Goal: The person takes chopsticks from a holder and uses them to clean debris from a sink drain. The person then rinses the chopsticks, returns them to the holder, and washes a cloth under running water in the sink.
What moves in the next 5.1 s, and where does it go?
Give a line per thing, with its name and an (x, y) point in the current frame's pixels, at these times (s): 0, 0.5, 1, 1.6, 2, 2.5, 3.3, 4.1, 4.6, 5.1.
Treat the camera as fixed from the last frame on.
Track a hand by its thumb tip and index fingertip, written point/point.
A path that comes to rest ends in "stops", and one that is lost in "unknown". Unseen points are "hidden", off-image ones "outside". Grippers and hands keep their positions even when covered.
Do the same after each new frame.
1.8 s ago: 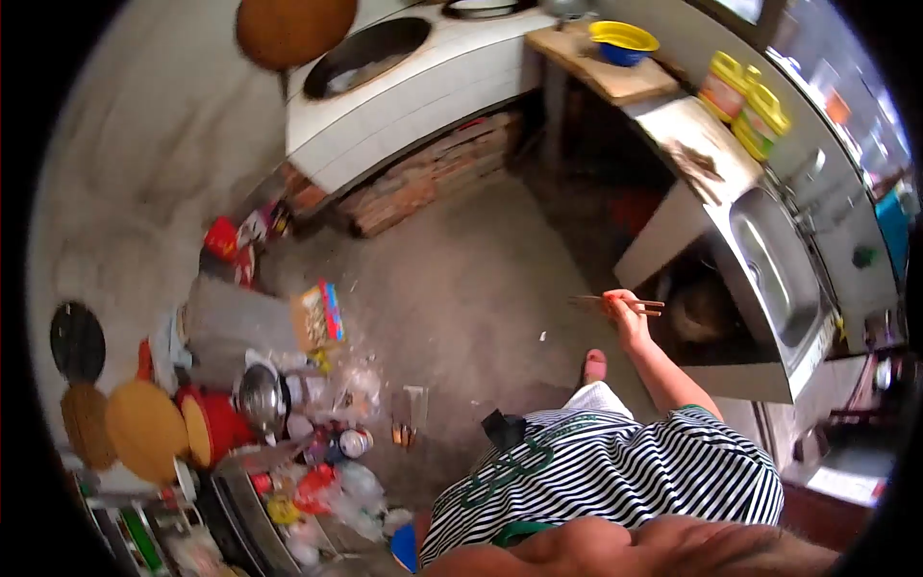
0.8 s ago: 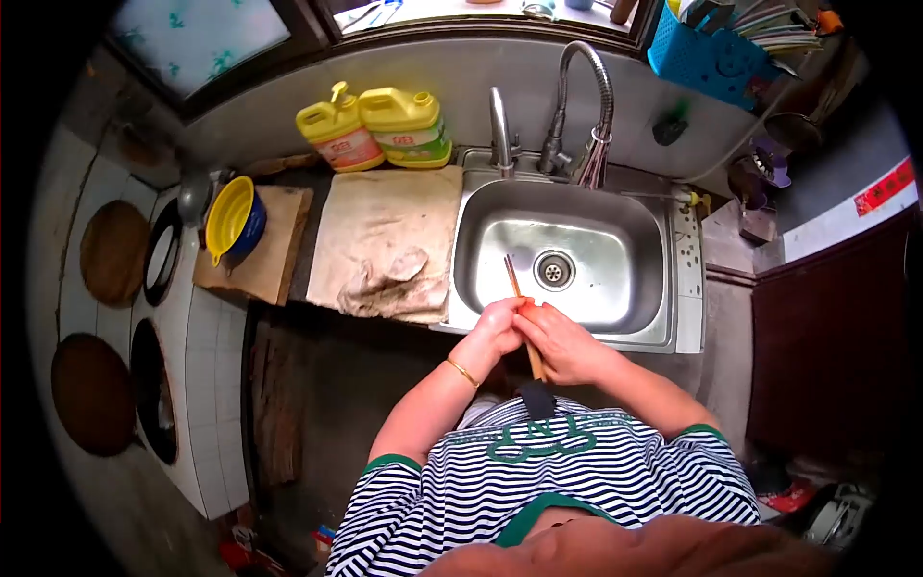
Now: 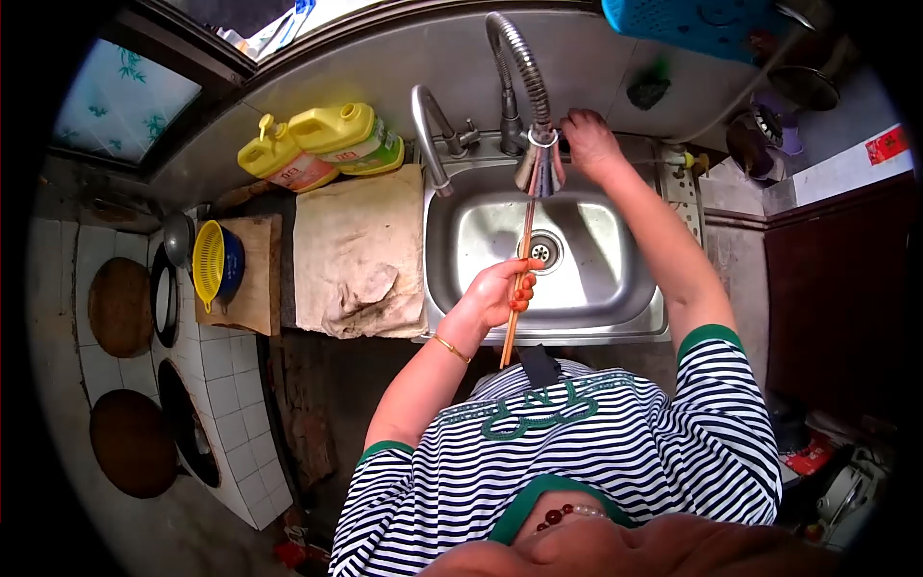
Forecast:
pair of wooden chopsticks: (518, 286) (534, 287) (518, 276) (514, 277) (523, 267) (531, 247) (537, 261) hidden hidden hidden
left hand: (526, 261)/(540, 265) (549, 267)/(554, 276) (530, 254)/(535, 267) (533, 227)/(539, 240) (547, 195)/(548, 205) (551, 185)/(553, 202) (557, 215)/(565, 222) (533, 287)/(528, 286) (495, 300)/(495, 295) (362, 310)/(344, 293)
right hand: (574, 143)/(567, 129) (532, 205)/(525, 204) (515, 206)/(521, 199) (516, 185)/(508, 190) (540, 185)/(542, 188) (547, 163)/(538, 168) (553, 203)/(543, 200) unknown

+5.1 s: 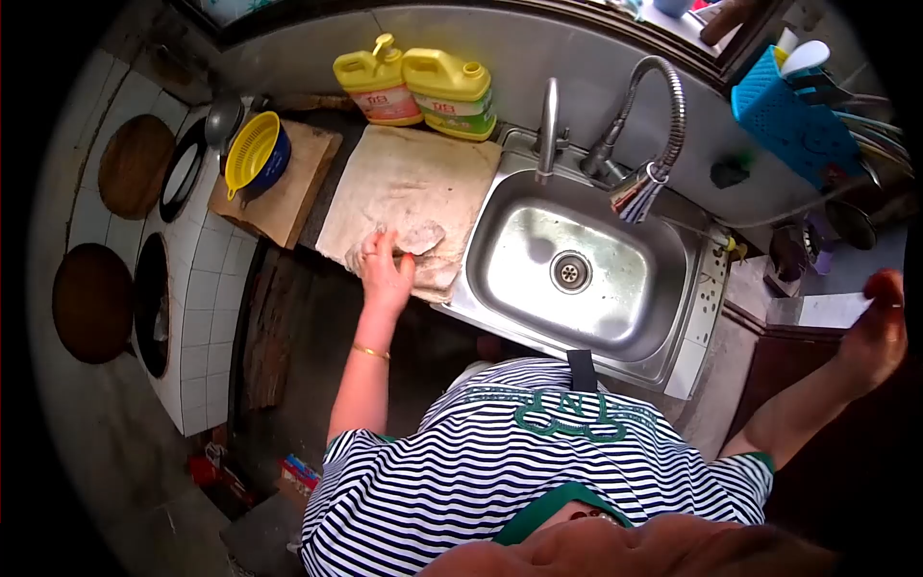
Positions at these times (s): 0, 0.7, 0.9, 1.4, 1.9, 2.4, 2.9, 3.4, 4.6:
stained beige dishcloth: (410, 254) (512, 243) (556, 242) (584, 250) (579, 248) (566, 253) (563, 224) (573, 267) (570, 255)
thin metal faucet lever: (619, 172) (628, 170) (631, 169) (630, 173) (640, 175) stops
left hand: (405, 256)/(394, 233) (502, 199)/(515, 208) (555, 195)/(575, 197) (584, 210)/(603, 204) (564, 214)/(581, 215) (574, 215)/(588, 219) (576, 226)/(588, 227) (586, 228)/(595, 229) (580, 213)/(581, 218)
right hand: (890, 322)/(896, 281) (651, 184)/(646, 163) (649, 186)/(643, 168) (654, 189)/(652, 171) (631, 228)/(629, 218) (583, 209)/(614, 185) (577, 218)/(589, 202) (603, 213)/(598, 211) (617, 237)/(617, 237)

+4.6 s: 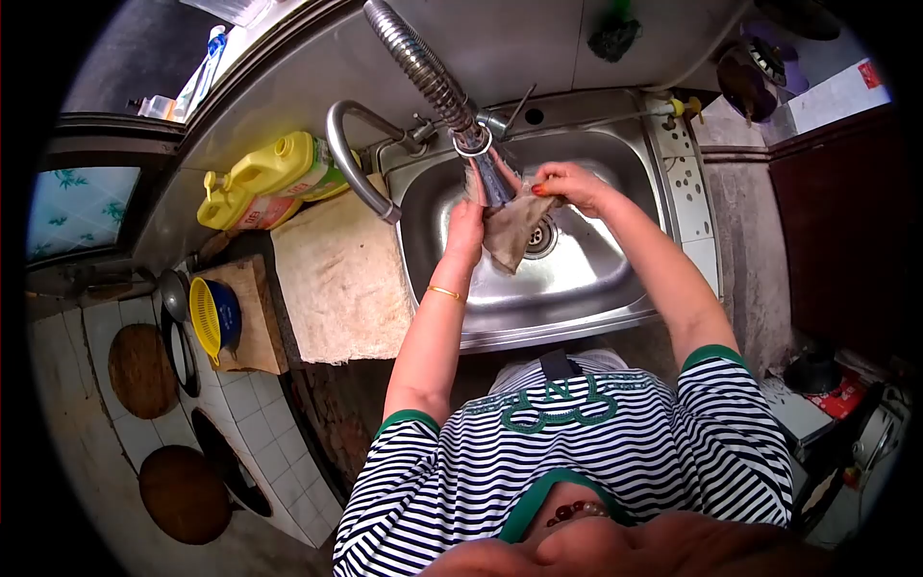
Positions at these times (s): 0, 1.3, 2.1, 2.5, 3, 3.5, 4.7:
stained beige dishcloth: (513, 225) (502, 220) (520, 228) (525, 231) (495, 201) (522, 222) (484, 203)
left hand: (483, 192)/(492, 190) (490, 190)/(505, 188) (493, 192)/(508, 184) (493, 190)/(508, 185) (486, 187)/(500, 181) (497, 200)/(520, 199) (477, 200)/(495, 189)
right hand: (535, 191)/(537, 190) (487, 203)/(493, 199) (500, 185)/(506, 184) (501, 178)/(506, 179) (491, 200)/(498, 198) (513, 172)/(505, 170) (476, 214)/(471, 180)

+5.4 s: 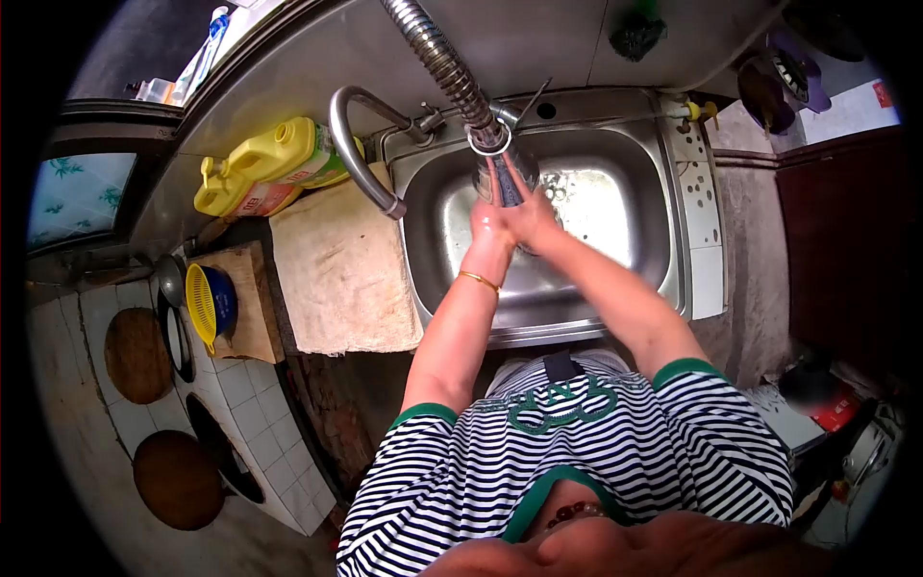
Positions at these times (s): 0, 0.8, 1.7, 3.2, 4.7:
stained beige dishcloth: (502, 206) (512, 218) (521, 216) (506, 223) (521, 214)
left hand: (487, 186)/(505, 176) (481, 174)/(507, 168) (501, 194)/(516, 184) (490, 186)/(504, 190) (470, 201)/(481, 210)
right hand: (491, 190)/(501, 170) (504, 194)/(502, 191) (508, 185)/(518, 187) (489, 250)/(481, 235) (539, 171)/(543, 176)

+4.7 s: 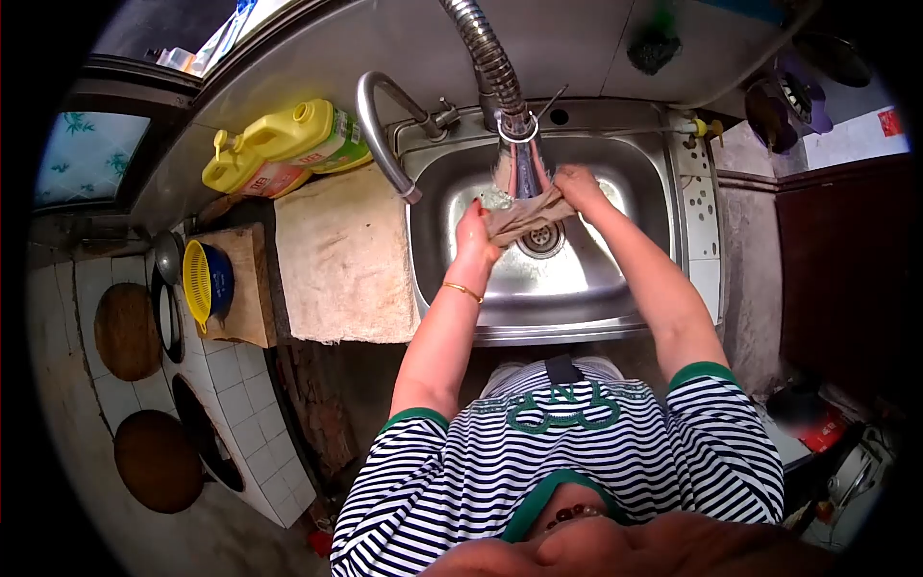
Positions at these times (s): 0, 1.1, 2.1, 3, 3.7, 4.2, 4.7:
stained beige dishcloth: (528, 215) (513, 217) (518, 264) (527, 236) (536, 260) (568, 281) (686, 431)
left hand: (478, 198)/(489, 208) (500, 199)/(526, 192) (537, 262)/(539, 251) (517, 253)/(507, 240) (534, 268)/(531, 254) (565, 291)/(567, 264) (691, 405)/(690, 395)
right hand: (548, 174)/(551, 179) (523, 235)/(514, 225) (538, 248)/(510, 225) (535, 247)/(529, 204) (536, 267)/(536, 260) (581, 279)/(576, 274) (715, 434)/(729, 417)

